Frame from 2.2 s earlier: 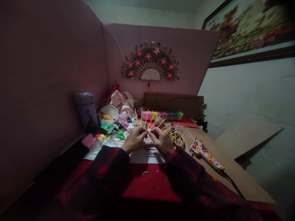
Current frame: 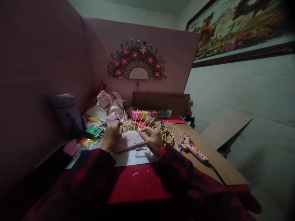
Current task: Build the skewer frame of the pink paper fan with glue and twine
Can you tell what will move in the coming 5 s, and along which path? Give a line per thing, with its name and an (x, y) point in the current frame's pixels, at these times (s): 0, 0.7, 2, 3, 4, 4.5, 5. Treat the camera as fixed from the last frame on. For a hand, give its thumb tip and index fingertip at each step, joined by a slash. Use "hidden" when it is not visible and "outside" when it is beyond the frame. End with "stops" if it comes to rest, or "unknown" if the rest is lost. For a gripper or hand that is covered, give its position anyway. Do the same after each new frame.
length of jute twine: (131, 130) (138, 132) (138, 130) (134, 130) (139, 132) stops
left hand: (123, 125)/(125, 127) (135, 134)/(137, 136) (137, 132)/(139, 133) (123, 125)/(124, 128) (137, 134)/(139, 134) (135, 135)/(136, 138) (136, 134)/(137, 134)

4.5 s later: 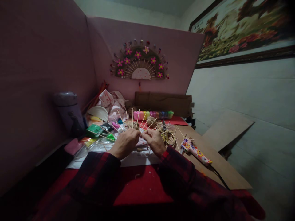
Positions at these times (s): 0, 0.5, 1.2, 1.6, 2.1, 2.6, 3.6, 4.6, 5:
length of jute twine: (141, 133) (140, 133) (133, 131) (140, 134) (141, 132) (141, 133) (139, 133) (139, 131) (140, 129)
left hand: (137, 135)/(139, 139) (138, 135)/(139, 135) (119, 122)/(122, 125) (139, 135)/(140, 136) (136, 134)/(140, 132) (139, 136)/(140, 136) (132, 132)/(134, 137) (141, 126)/(141, 130) (138, 124)/(141, 129)
right hand: (141, 134)/(142, 139) (142, 135)/(142, 139) (144, 134)/(145, 138) (142, 134)/(142, 138) (144, 134)/(144, 138) (145, 132)/(144, 136) (143, 136)/(143, 140) (141, 136)/(141, 141) (164, 126)/(162, 129)

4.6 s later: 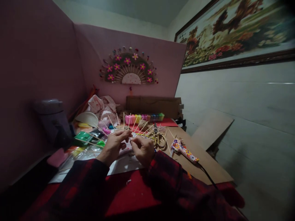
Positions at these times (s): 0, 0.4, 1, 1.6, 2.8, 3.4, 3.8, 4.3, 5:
gold-handled scissors: (159, 139) hidden hidden (175, 140) (145, 146) (144, 145) stops
length of jute twine: (130, 136) (131, 134) (126, 133) (125, 133) (130, 134) stops
left hand: (132, 131)/(132, 135) (129, 129)/(132, 134) (126, 130)/(127, 133) (127, 131)/(126, 133) (133, 135)/(132, 135) (132, 136)/(131, 138) (133, 135)/(133, 138) (132, 136)/(132, 139) (133, 140)/(133, 141)
right hand: (132, 141)/(132, 146) (155, 129)/(153, 133) (152, 139)/(155, 134) (185, 145)/(183, 138) (141, 159)/(148, 145) (140, 156)/(146, 146) (139, 154)/(145, 146) (137, 155)/(144, 147) (137, 158)/(145, 150)

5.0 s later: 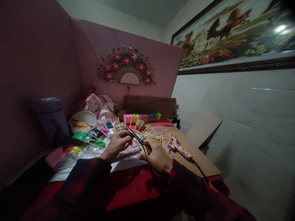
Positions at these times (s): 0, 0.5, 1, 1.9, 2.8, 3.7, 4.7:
gold-handled scissors: (142, 143) (156, 134) (156, 125) stops
length of jute twine: (130, 135) (133, 136) (132, 135) (127, 130) (161, 116) (153, 103) (151, 93)
left hand: (133, 139)/(133, 140) (135, 134)/(133, 139) (134, 133)/(132, 138) (127, 130)/(124, 131) (135, 149)/(137, 144) (136, 153)/(136, 146) (135, 151)/(133, 147)
right hand: (138, 155)/(144, 148) (150, 137)/(155, 135) (156, 127)/(157, 124) (128, 133)/(130, 137) (182, 96)/(179, 97) (164, 75)/(164, 77) (166, 42)/(157, 41)

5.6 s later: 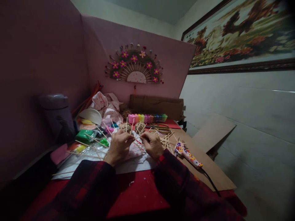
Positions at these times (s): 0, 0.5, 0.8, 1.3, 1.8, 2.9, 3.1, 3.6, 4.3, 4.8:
left hand: (134, 138)/(135, 141) (132, 131)/(132, 134) (138, 138)/(138, 140) (138, 138)/(137, 141) (136, 141)/(137, 143) (138, 140)/(136, 143) (138, 140)/(135, 143) (139, 141)/(137, 144) (141, 141)/(138, 141) (139, 142)/(139, 142)
right hand: (142, 137)/(141, 141) (142, 134)/(143, 136) (140, 136)/(140, 138) (138, 138)/(138, 141) (137, 139)/(138, 142) (139, 139)/(140, 141) (139, 143)/(138, 144) (139, 145)/(140, 147) (139, 142)/(139, 144) (140, 142)/(141, 142)

